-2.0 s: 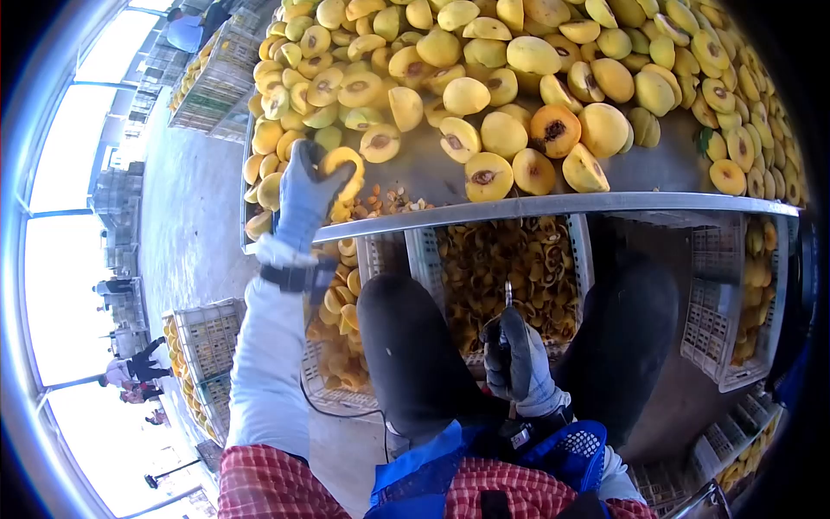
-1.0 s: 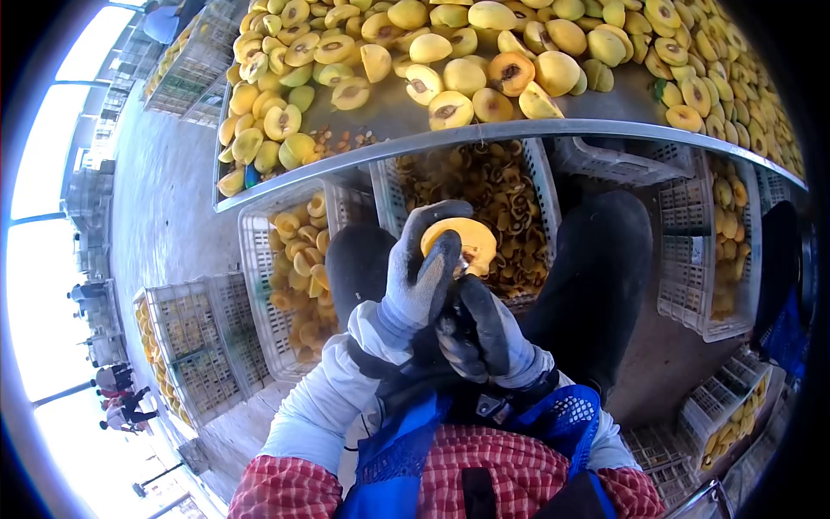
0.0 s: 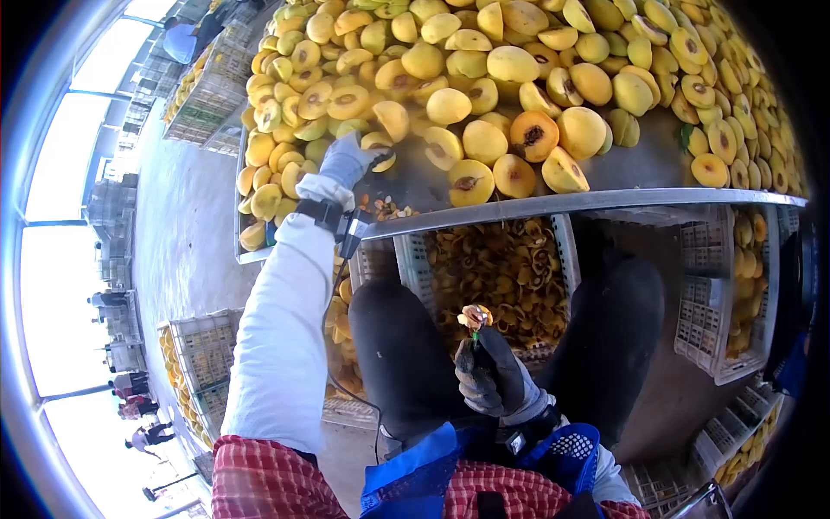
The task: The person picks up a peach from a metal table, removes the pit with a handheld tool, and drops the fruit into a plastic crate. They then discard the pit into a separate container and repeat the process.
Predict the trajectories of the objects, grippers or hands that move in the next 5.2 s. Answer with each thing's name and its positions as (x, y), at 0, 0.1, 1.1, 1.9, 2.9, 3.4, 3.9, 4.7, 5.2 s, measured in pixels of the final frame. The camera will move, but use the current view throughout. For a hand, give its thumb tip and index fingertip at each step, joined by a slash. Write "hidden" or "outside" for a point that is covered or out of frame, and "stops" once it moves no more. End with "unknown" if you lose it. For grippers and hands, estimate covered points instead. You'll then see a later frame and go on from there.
green-collared metal pitting tool: (475, 336) (482, 330) (463, 375) (464, 393) (455, 353) (535, 313) (484, 363) (473, 406) (464, 356)
yellow peach half: (377, 151) (407, 178) (446, 365) (468, 364) hidden hidden hidden hidden hidden
yellow peach half: (469, 183) (469, 183) (469, 183) (469, 183) (469, 183) (473, 228) (469, 342) (464, 372) hidden
left hand: (389, 150)/(369, 145) (413, 179)/(405, 162) (425, 357)/(443, 333) (464, 353)/(476, 340) (436, 232)/(409, 214) (478, 226)/(472, 207) (462, 332)/(471, 312) (437, 354)/(477, 352) (402, 237)/(374, 199)
right hand: (489, 329)/(466, 362) (496, 327)/(467, 355) (458, 391)/(465, 371) (480, 382)/(455, 429) (471, 355)/(453, 394) (524, 330)/(514, 331) (473, 385)/(479, 360) (491, 391)/(474, 438) (479, 359)/(456, 399)

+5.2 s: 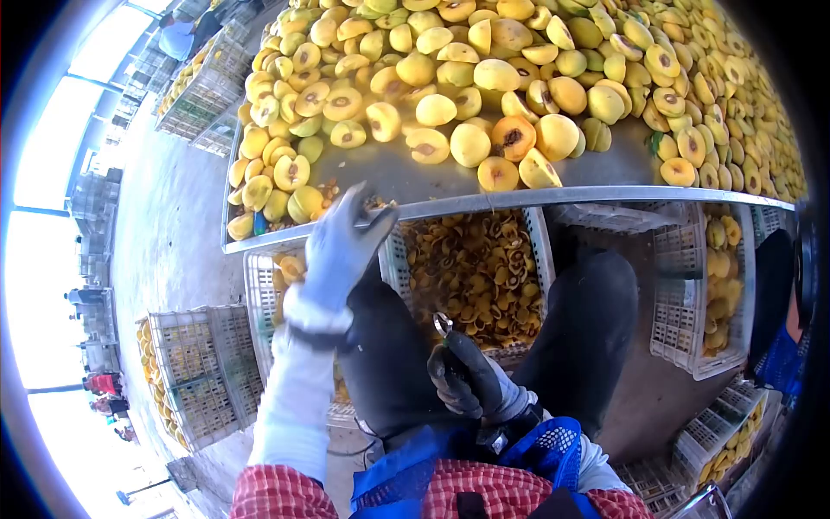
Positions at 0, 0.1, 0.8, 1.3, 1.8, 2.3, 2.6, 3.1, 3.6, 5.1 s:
green-collared metal pitting tool: (446, 331) (459, 322) (467, 324) (479, 357) (475, 315) (482, 286) (473, 287) (451, 333) (447, 356) (454, 317)
yellow peach half: (427, 145) (427, 145) (452, 299) (445, 326) hidden hidden hidden hidden hidden hidden
yellow peach half: (348, 134) (348, 134) (348, 134) (348, 134) (348, 134) (362, 136) (437, 254) (434, 312) (454, 333) hidden
yellow peach half: (341, 104) (341, 104) (341, 104) (341, 104) (341, 104) (341, 104) (341, 104) (341, 104) (341, 104) (429, 295)
reddish-brown peach pit: hidden hidden (459, 308) (482, 333) hidden hidden hidden hidden hidden hidden
left hand: (391, 219)/(367, 185) (421, 161)/(405, 120) (449, 283)/(458, 270) (417, 305)/(447, 302) (294, 315)/(275, 308) (370, 137)/(337, 112) (442, 245)/(441, 219) (419, 293)/(436, 276) (439, 318)/(458, 303) (425, 284)/(423, 258)
right hand: (461, 334)/(440, 374) (472, 323)/(451, 358) (456, 350)/(460, 325) (496, 344)/(479, 391) (484, 324)/(459, 347) (488, 292)/(465, 313) (471, 300)/(461, 300) (449, 347)/(454, 334) (453, 368)/(437, 380) (454, 336)/(456, 320)

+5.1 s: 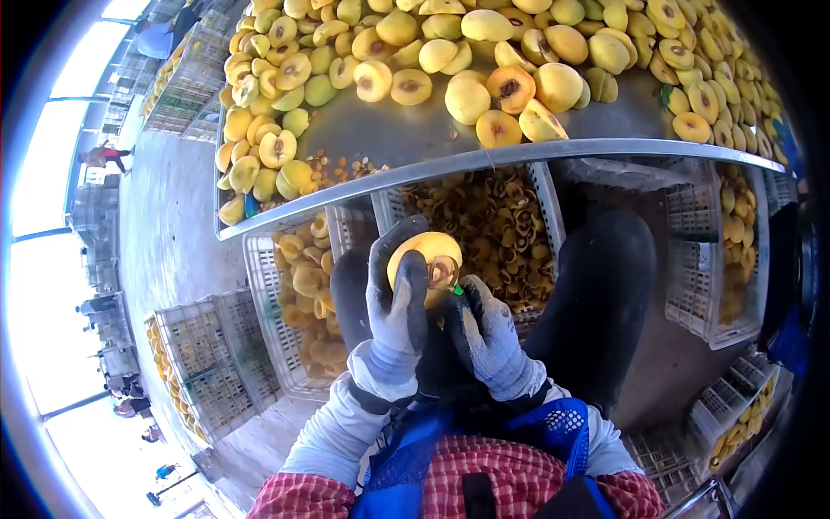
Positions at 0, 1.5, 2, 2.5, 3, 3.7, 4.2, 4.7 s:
green-collared metal pitting tool: (455, 289) (463, 350) (449, 306) (479, 253) (489, 258) (469, 313) (484, 313) (467, 331)
yellow peach half: (425, 266) (461, 315) hidden hidden hidden hidden hidden hidden
yellow peach half: (372, 80) (372, 80) (372, 80) (391, 106) (455, 304) (437, 284) (460, 284) (458, 290)
reddish-brown peach pit: hidden hidden hidden hidden hidden (453, 294) (474, 296) hidden
left hand: (416, 255)/(414, 226) (452, 292)/(474, 279) (326, 244)/(305, 221) (396, 107)/(383, 87) (449, 312)/(452, 286) (439, 287)/(422, 266) (458, 288)/(441, 263) (470, 297)/(458, 248)
right hand: (456, 310)/(457, 292) (483, 333)/(464, 386) (466, 301)/(452, 346) (490, 260)/(466, 292) (475, 299)/(470, 278) (460, 334)/(467, 311) (474, 331)/(464, 310) (485, 317)/(469, 367)

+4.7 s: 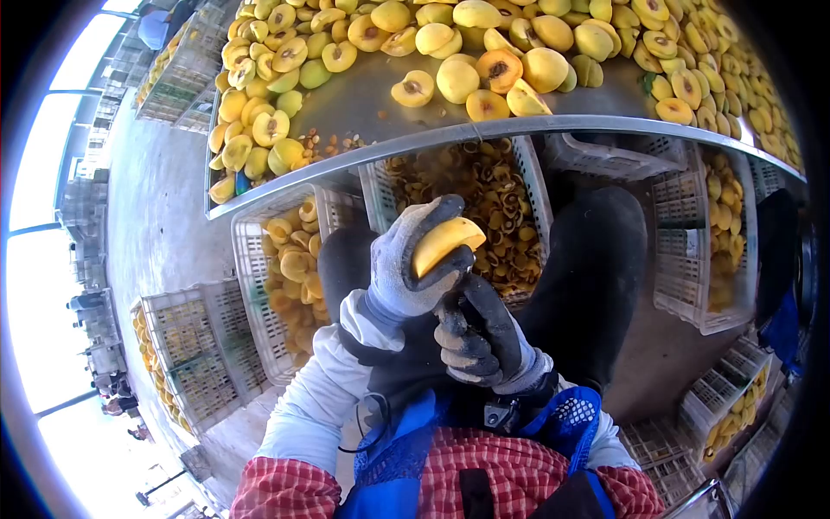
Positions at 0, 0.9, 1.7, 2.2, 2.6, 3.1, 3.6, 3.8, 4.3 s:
green-collared metal pitting tool: (456, 288) (451, 322) (448, 318) (447, 330) (432, 322) (463, 223) (490, 202) (480, 216) (463, 239)
yellow peach half: (447, 244) (454, 263) (469, 288) (394, 291) hidden hidden hidden hidden hidden
left hand: (460, 252)/(447, 201) (467, 274)/(453, 230) (448, 275)/(465, 264) (366, 295)/(381, 274) (296, 325)/(279, 317) outside outside (430, 12)/(418, 1) (352, 120)/(334, 96)
right hand: (475, 274)/(459, 325) (470, 292)/(461, 337) (462, 313)/(445, 362) (471, 312)/(453, 375) (443, 314)/(434, 364) (467, 231)/(448, 253) (490, 210)/(474, 222) (479, 223)/(464, 241) (461, 244)/(449, 272)

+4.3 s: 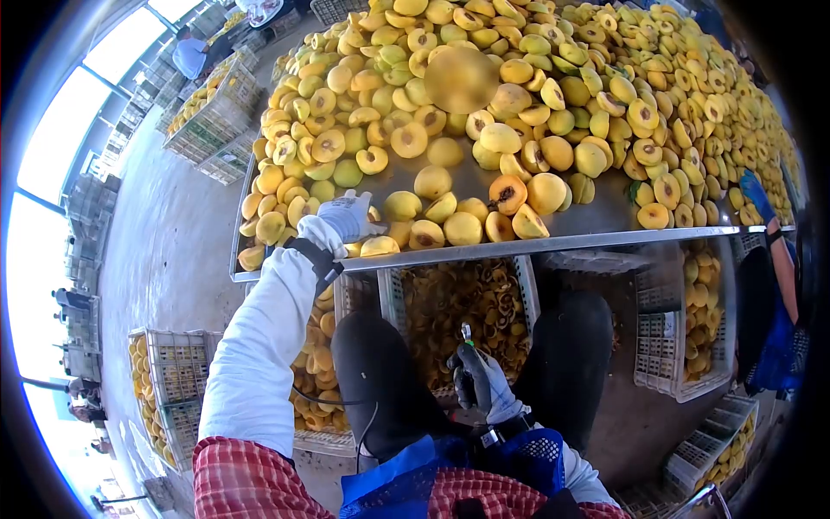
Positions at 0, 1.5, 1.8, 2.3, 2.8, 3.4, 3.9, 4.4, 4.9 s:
green-collared metal pitting tool: (468, 340) (469, 380) (452, 397) (457, 386) (461, 353) (449, 351) (450, 379) (449, 383) (448, 399)
yellow peach half: (371, 215) (462, 357) (461, 363) (354, 371) hidden hidden hidden hidden hidden
yellow peach half: (380, 248) (380, 248) (380, 248) (380, 248) (392, 239) (434, 330) (439, 365) (440, 362) (449, 369)
left hand: (384, 228)/(369, 200) (463, 349)/(466, 335) (460, 362)/(458, 337) (324, 371)/(338, 357) (401, 247)/(385, 220) (426, 329)/(426, 309) (434, 350)/(441, 337) (441, 356)/(447, 340) (448, 359)/(450, 348)
right hand: (467, 344)/(454, 365) (478, 378)/(457, 407) (465, 385)/(443, 417) (471, 380)/(454, 415) (472, 354)/(452, 383) (446, 363)/(453, 350) (445, 393)/(445, 381) (453, 387)/(437, 413) (462, 386)/(449, 423)

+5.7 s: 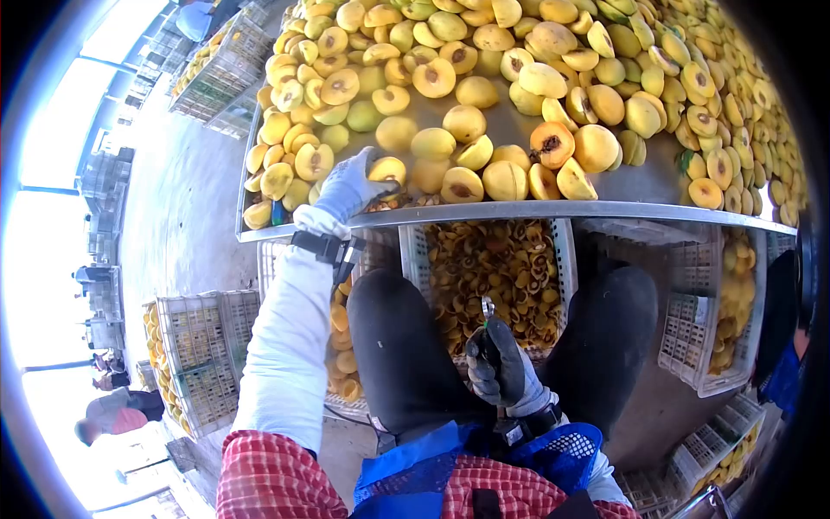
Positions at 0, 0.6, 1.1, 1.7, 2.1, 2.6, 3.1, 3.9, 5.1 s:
green-collared metal pitting tool: (488, 317) (472, 339) (466, 367) (469, 364) (465, 342) (531, 298) (488, 343) (498, 382) (501, 330)
yellow peach half: (386, 174) (454, 319) (472, 341) (381, 341) hidden hidden hidden hidden hidden
yellow peach half: (429, 173) (429, 173) (429, 173) (429, 173) (429, 173) (447, 194) (472, 315) (429, 335) hidden
yellow peach half: (462, 186) (462, 186) (462, 186) (462, 186) (462, 186) (462, 186) (462, 186) (462, 186) (485, 308)
reddish-brown peach pit: hidden hidden hidden hidden hidden hidden (478, 327) (502, 359) hidden
left hand: (395, 184)/(377, 154) (455, 305)/(462, 288) (461, 319)/(477, 319) (358, 327)/(361, 310) (422, 200)/(393, 174) (461, 209)/(456, 173) (465, 307)/(476, 288) (420, 346)/(416, 321) (464, 288)/(488, 276)
right hand: (497, 321)/(474, 351) (465, 349)/(463, 338) (480, 357)/(460, 398) (485, 355)/(468, 395) (481, 342)/(450, 375) (539, 313)/(509, 314) (485, 361)/(489, 343) (512, 372)/(488, 415) (500, 347)/(500, 341)

